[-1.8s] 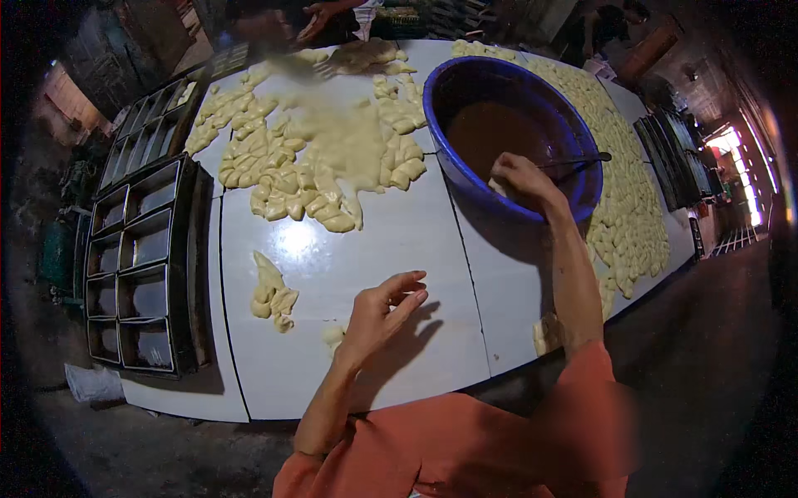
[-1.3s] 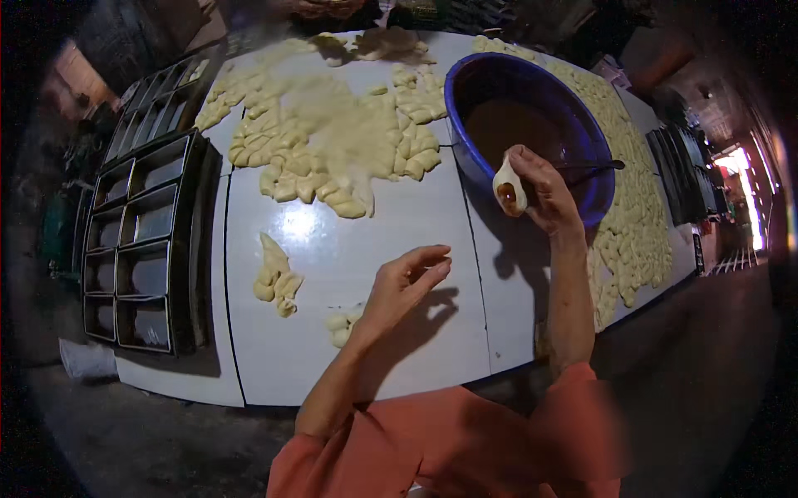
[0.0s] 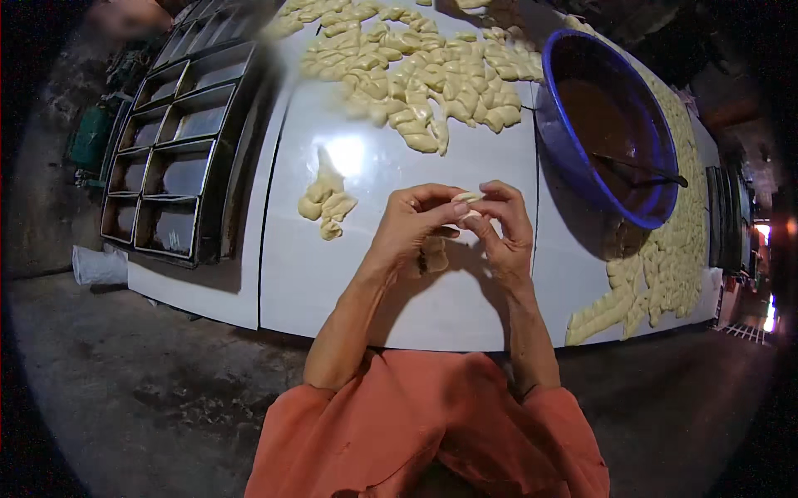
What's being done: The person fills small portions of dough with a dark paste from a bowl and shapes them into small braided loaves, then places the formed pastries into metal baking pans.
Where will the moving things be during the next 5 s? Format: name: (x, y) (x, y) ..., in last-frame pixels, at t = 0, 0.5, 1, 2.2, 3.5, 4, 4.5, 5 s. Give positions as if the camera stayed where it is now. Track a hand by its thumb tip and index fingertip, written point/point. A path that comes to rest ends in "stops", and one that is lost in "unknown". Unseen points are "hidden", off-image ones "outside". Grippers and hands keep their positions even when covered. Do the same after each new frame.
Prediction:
small dough piece with dark filling: (466, 204) (465, 234) (463, 259) hidden hidden hidden hidden hidden
small dough piece with dark filling: (334, 218) (334, 218) (334, 218) (371, 210) (398, 224) (408, 236) (403, 234) (388, 236)
left hand: (463, 203)/(464, 195) (478, 213)/(477, 205) (447, 265)/(441, 223) (340, 205)/(345, 187) (384, 215)/(395, 212) (393, 227)/(395, 219) (396, 242)/(399, 220) (386, 242)/(381, 223)
right hand: (468, 218)/(472, 203) (475, 199)/(477, 196) (479, 250)/(472, 243) (381, 200)/(376, 188) (385, 237)/(394, 195) (407, 239)/(403, 225) (399, 229)/(399, 214) (386, 235)/(388, 227)

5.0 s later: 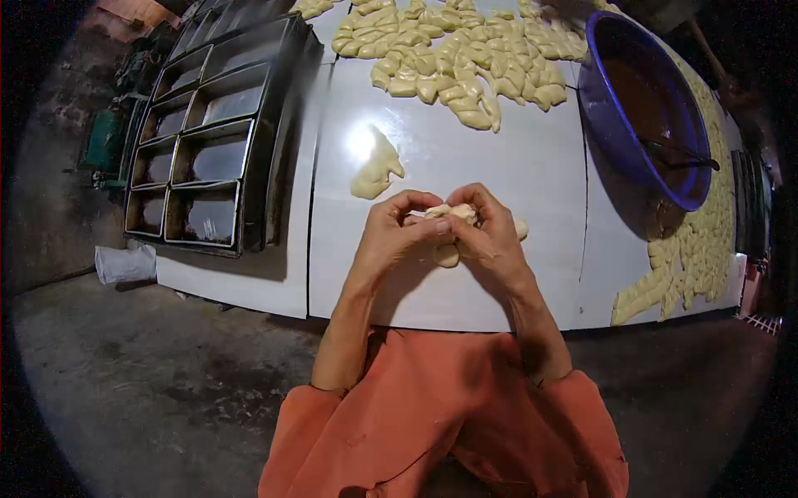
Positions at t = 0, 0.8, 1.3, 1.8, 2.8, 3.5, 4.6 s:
small dough piece with dark filling: (449, 214) (501, 206) (495, 206) (595, 232) (629, 161) (571, 179) (523, 206)
left hand: (448, 221)/(439, 201) (370, 183)/(367, 162) (498, 220)/(493, 196) (608, 262)/(602, 179) (583, 220)/(577, 203) (547, 169)/(546, 170) (522, 178)/(519, 176)
right hand: (448, 214)/(447, 206) (515, 186)/(494, 179) (493, 209)/(493, 201) (598, 223)/(597, 207) (623, 159)/(623, 158) (579, 193)/(579, 168) (523, 216)/(520, 193)

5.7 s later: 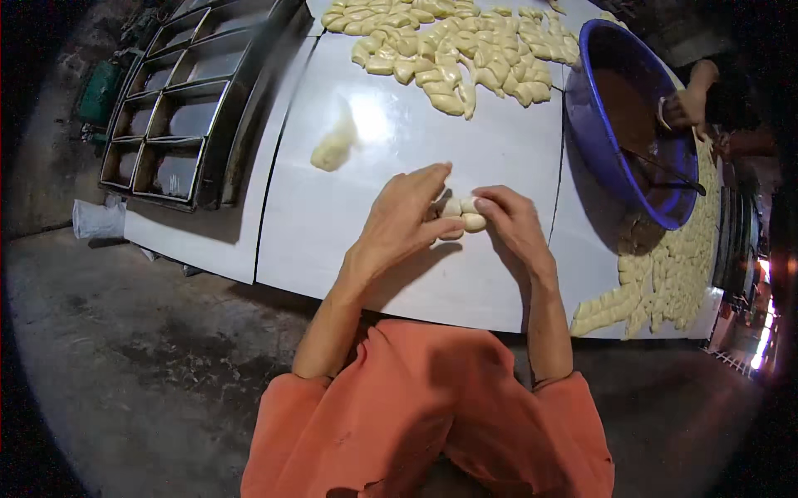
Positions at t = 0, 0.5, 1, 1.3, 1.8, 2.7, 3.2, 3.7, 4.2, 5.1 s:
cluster of filled dough balls: (451, 217) (453, 223) (417, 225) (419, 222) (218, 183) (156, 174) (154, 173) (158, 170) (172, 169) (180, 160)
left hand: (459, 217)/(442, 156) (457, 246)/(463, 186) (420, 247)/(416, 186) (423, 231)/(422, 205) (256, 197)/(254, 167) (173, 183)/(177, 147) (168, 188)/(170, 148) (167, 179)/(169, 149) (200, 185)/(201, 164) (350, 191)/(355, 141)
right hand: (483, 202)/(478, 196) (468, 242)/(470, 195) (439, 248)/(435, 189) (441, 226)/(441, 201) (280, 187)/(283, 161) (192, 190)/(182, 150) (194, 183)/(190, 145) (206, 174)/(200, 158) (242, 151)/(239, 141) (663, 237)/(658, 237)

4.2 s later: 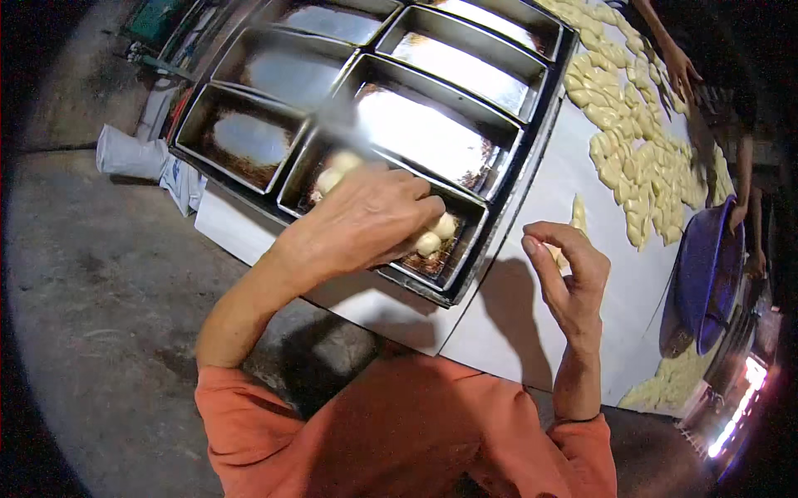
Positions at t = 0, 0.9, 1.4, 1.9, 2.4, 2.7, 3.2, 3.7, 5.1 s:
metal ladle: (718, 332) (718, 332) (704, 294) (724, 337) (731, 301) (730, 318) (731, 329) (731, 339) (733, 345)
cluster of filled dough balls: (393, 209) (454, 226) stops
left hand: (416, 238)/(427, 210) (600, 324)/(619, 285) (702, 279)/(693, 251) (693, 267)/(695, 247) (691, 266)/(694, 246) (693, 268)/(696, 248) (692, 266)/(695, 244) (692, 263)/(696, 242) (697, 266)/(701, 249)
right hand: (528, 246)/(532, 234) (696, 357)/(692, 353) (724, 304)/(717, 305) (741, 354)/(729, 353) (748, 294)/(733, 296) (747, 327)/(743, 324) (745, 337)/(734, 336) (729, 341)/(717, 340) (734, 356)/(720, 352)

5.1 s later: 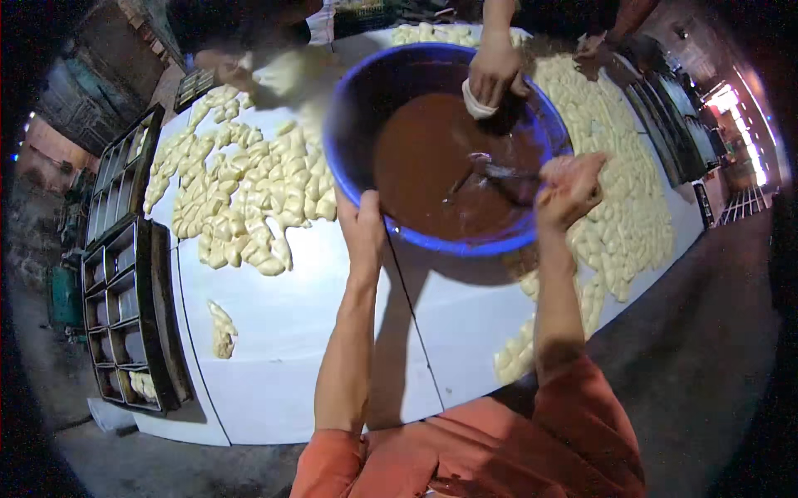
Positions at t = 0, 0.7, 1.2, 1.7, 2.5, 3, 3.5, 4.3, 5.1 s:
metal ladle: (521, 177) (429, 141) (449, 183) (384, 106) (433, 170) (510, 164) (478, 94) (492, 108) (564, 186)
left hand: (366, 190)/(362, 168) (370, 199)/(355, 172) (373, 200)/(357, 170) (373, 201)/(360, 175) (374, 199)/(362, 171) (372, 192)/(360, 162) (372, 193)/(362, 165) (383, 192)/(373, 166) (371, 190)/(362, 165)
right hand: (591, 165)/(560, 194) (406, 77)/(413, 110) (466, 72)/(468, 123) (373, 8)/(386, 49) (468, 76)/(463, 128) (571, 137)/(552, 167) (510, 27)/(492, 50) (538, 49)/(524, 79) (648, 173)/(622, 192)

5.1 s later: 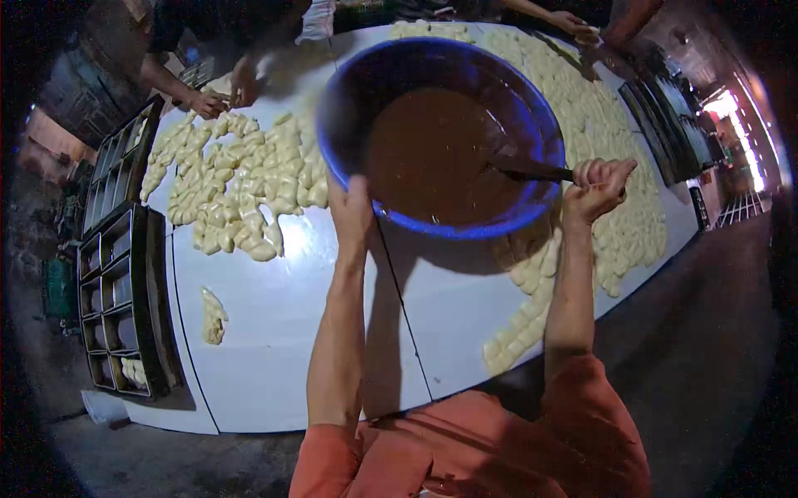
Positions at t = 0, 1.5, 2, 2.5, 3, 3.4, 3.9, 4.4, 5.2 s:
metal ladle: (549, 173) (519, 157) stops
strip of stuck-together dough portions: (515, 336) (529, 316) (387, 370) (287, 295) stops
small plain dough piece: hidden hidden hidden (333, 277) (352, 283) (362, 284) (439, 277) (401, 302) (433, 218)
left hand: (356, 178)/(348, 155) (515, 341)/(512, 303) (356, 393)/(374, 353) (257, 313)/(239, 275) (320, 303)/(310, 274) (346, 302)/(343, 277) (339, 292)/(341, 276) (386, 312)/(388, 299) (428, 303)/(414, 258)
right hand: (631, 156)/(605, 176) (542, 319)/(544, 303) (418, 377)/(421, 349) (365, 294)/(376, 286) (345, 290)/(342, 273) (346, 295)/(350, 276) (443, 268)/(439, 259) (400, 298)/(410, 291) (442, 191)/(442, 192)

